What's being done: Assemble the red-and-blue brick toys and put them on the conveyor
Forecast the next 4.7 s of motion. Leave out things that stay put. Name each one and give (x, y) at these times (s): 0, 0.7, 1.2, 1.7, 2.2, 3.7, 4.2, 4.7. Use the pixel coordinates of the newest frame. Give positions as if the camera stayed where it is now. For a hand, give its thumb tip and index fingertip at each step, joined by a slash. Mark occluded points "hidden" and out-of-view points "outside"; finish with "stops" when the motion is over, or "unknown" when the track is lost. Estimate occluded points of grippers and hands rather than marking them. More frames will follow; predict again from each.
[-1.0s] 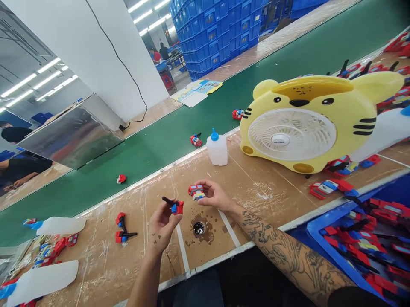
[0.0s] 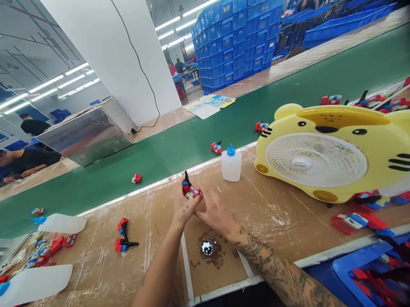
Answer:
red toy body with white, blue and yellow details: (193, 194) (192, 169) (198, 159) stops
red-and-blue brick piece with black barrel: (186, 185) (196, 158) (207, 150) stops
red toy body with white, blue and yellow details: (136, 178) (136, 178) (136, 178) (140, 182) (199, 210) (191, 210) (174, 165) (178, 170)
red-and-blue brick piece with black barrel: (124, 245) (124, 245) (124, 245) (109, 266) (157, 239) (187, 201) (176, 157) (180, 161)
left hand: (200, 192)/(187, 178) (188, 164)/(183, 159) (142, 220)/(147, 206) (117, 271)/(120, 259) (160, 248)/(163, 231) unknown
right hand: (198, 207)/(196, 185) (199, 202)/(201, 197) (165, 189)/(169, 185) (145, 183)/(146, 177) (214, 205)/(206, 197) (201, 214)/(195, 201) (196, 196)/(199, 183) (197, 195)/(201, 188)

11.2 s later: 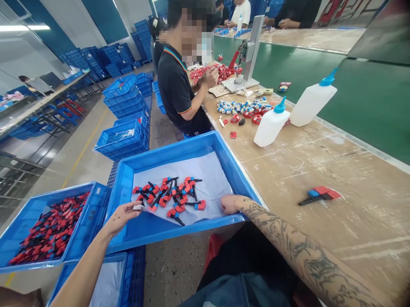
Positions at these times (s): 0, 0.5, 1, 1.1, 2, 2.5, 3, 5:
white liner sheet: (183, 188) (183, 187) (175, 184) (175, 182) (170, 181) (177, 166) outside hidden
bunch of red, blue and black brick pieces: (171, 196) (174, 193) (173, 188) (172, 187) (172, 187) (186, 173) outside (379, 219)
left hand: (140, 211)/(143, 205) (142, 189)/(144, 193) unknown
right hand: (226, 213)/(228, 215) (215, 215)/(217, 206) (204, 179)/(207, 180) (202, 176)/(204, 175) (199, 172)/(198, 174) (246, 163)/(241, 164) unknown

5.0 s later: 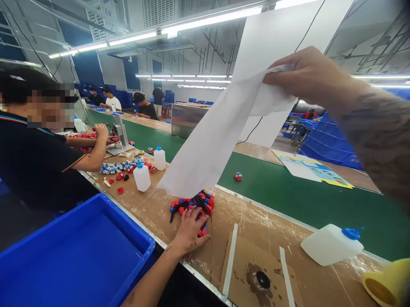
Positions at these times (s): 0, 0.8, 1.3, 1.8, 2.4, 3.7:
white liner sheet: (215, 132) (97, 212) (118, 233) (118, 233) (118, 233) hidden
red toy body with white, blue and yellow details: (238, 177) (238, 177) (238, 177) (256, 180) (263, 205) (277, 231)
red-and-blue brick piece with black barrel: hidden hidden hidden hidden (202, 238) (256, 275)
right hand: (262, 76)/(259, 84) (156, 193)/(147, 194) (213, 176)/(212, 175) (252, 176)/(254, 177) (268, 211)/(260, 200) (289, 238)/(278, 224)

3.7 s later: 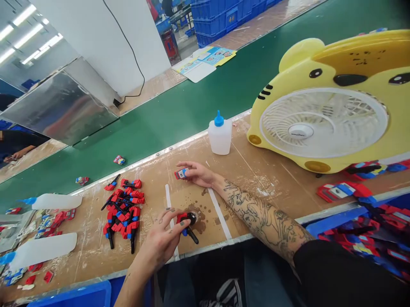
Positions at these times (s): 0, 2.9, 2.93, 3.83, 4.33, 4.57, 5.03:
red toy body with white, blue and yellow details: (182, 173) (169, 137) stops
red-and-blue brick piece with black barrel: (186, 223) (167, 133) stops
red toy body with white, blue and yellow details: (120, 160) (120, 160) (120, 160) (120, 160) (186, 149) (200, 163) (201, 168)
red-and-blue brick piece with black barrel: hidden hidden hidden (135, 229) (140, 237) (146, 230) (159, 218)
left hand: (176, 229)/(190, 222) (136, 181)/(136, 179) (136, 181)/(136, 179) (138, 225)/(136, 222) (141, 237)/(139, 231) (148, 229)/(148, 225) (157, 231)/(167, 224)
right hand: (185, 175)/(178, 167) (178, 172)/(179, 170) (178, 172)/(178, 170) (159, 149)/(158, 141) (152, 166)/(149, 151) (167, 180)/(166, 164) (176, 178)/(177, 166)

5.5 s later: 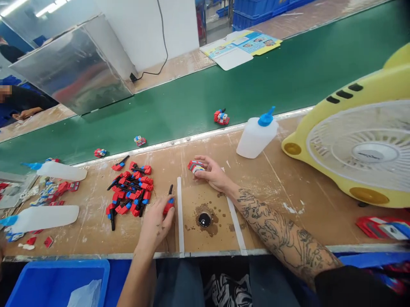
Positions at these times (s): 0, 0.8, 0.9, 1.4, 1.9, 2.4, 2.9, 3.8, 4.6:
red toy body with white, blue and yellow details: (197, 166) (206, 163) (207, 163) (197, 167) (191, 171) (180, 151) (171, 118) (187, 124) (181, 125)
red-and-blue brick piece with black barrel: (169, 203) (219, 218) (219, 218) (185, 172) (179, 162) (171, 136) (185, 50) (190, 116) (185, 119)
red toy body with white, blue and yellow details: (140, 141) (140, 141) (140, 141) (140, 141) (140, 141) (140, 141) (140, 141) (197, 158) (201, 144)
left hand: (174, 207)/(175, 198) (196, 231)/(213, 231) (196, 231)/(214, 231) (178, 191)/(173, 180) (185, 180)/(183, 168) (185, 165)/(177, 156) (152, 160)/(162, 148) (188, 135)/(188, 122) (135, 215)/(132, 207)
right hand: (195, 174)/(195, 159) (195, 172)/(194, 163) (196, 171)/(194, 163) (195, 182)/(191, 167) (187, 184)/(187, 170) (186, 180)/(192, 159) (188, 163)/(190, 159) (205, 147)/(197, 141) (194, 140)/(188, 135)

